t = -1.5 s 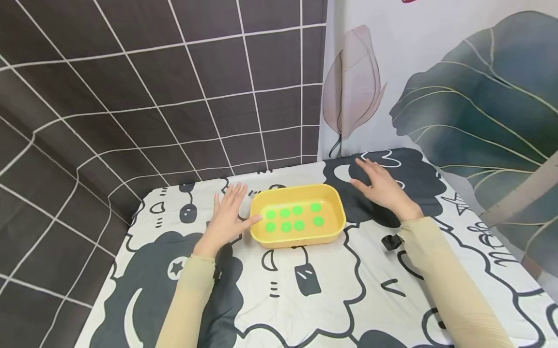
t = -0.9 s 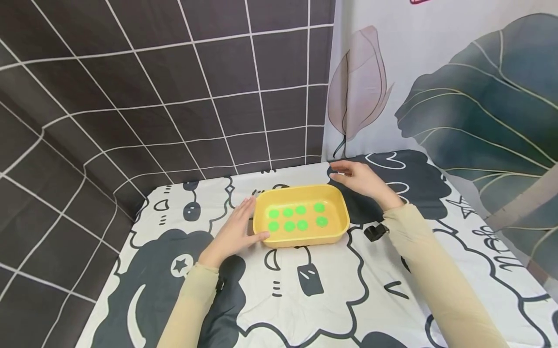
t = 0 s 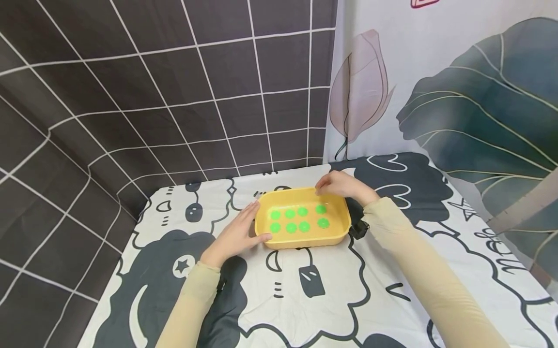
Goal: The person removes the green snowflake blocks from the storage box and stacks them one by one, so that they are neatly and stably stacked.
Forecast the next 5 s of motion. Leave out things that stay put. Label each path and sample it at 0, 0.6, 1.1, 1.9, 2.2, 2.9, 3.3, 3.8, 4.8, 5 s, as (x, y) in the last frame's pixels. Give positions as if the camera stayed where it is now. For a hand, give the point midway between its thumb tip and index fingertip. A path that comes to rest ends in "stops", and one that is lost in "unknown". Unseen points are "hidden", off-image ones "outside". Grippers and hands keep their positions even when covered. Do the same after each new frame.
green snowflake block: (321, 209) (321, 209) (321, 209) (320, 212) (319, 215) (317, 215) (315, 208) (315, 192) (345, 174) (353, 178)
right hand: (321, 191) (319, 198) (322, 205) (327, 210) (329, 214) (325, 214) (323, 204) (323, 188) (353, 172) (360, 176)

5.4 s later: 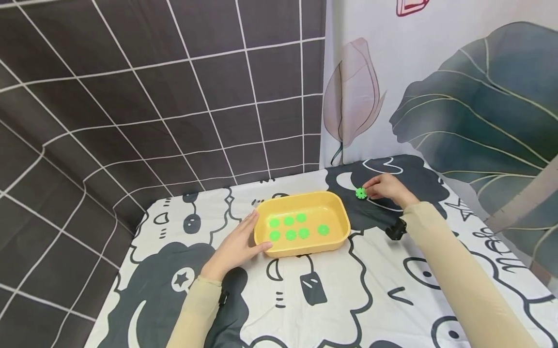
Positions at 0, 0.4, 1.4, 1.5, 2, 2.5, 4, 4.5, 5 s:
right hand: (369, 190) (372, 194) (372, 195) (372, 195) (372, 194) (360, 185) (308, 200) (305, 208) (303, 213)

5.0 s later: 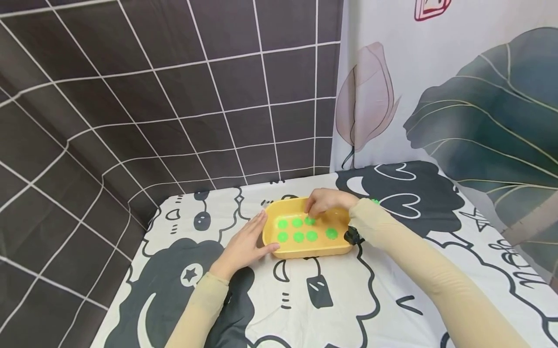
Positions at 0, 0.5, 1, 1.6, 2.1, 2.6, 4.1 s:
green snowflake block: (310, 220) (310, 221) (309, 224) (311, 228) (311, 227) (313, 226) (344, 193)
right hand: (313, 215) (314, 220) (314, 224) (318, 229) (319, 227) (320, 224) (349, 188)

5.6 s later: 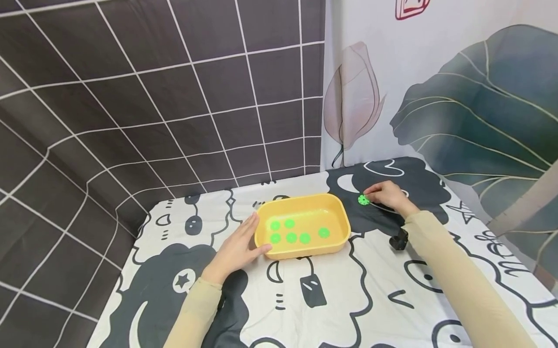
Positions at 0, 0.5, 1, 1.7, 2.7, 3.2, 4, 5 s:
right hand: (370, 197) (370, 196) (371, 196) (372, 198) (373, 196) (373, 194) (343, 177) (297, 194)

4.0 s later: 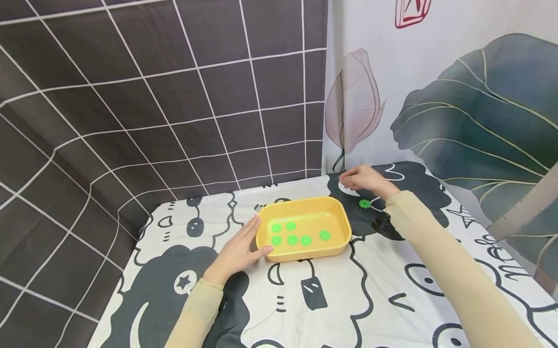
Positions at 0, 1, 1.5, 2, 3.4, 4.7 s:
right hand: (344, 180) (299, 196) (296, 209) (295, 219) (296, 233) (298, 229)

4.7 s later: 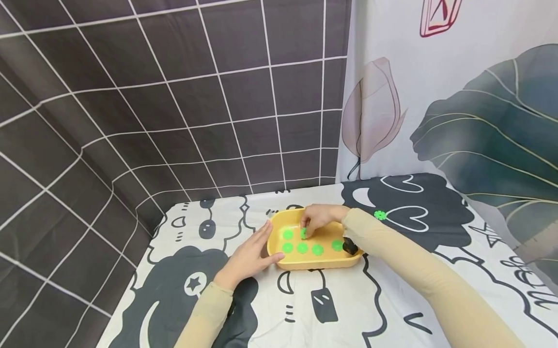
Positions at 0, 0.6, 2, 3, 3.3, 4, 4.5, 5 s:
green snowflake block: (303, 233) (307, 217) (336, 188) (353, 187) (357, 191) (366, 197) (376, 206) (379, 211)
right hand: (310, 236) (311, 218) (342, 187) (361, 186) (364, 189) (372, 195) (384, 202) (388, 206)

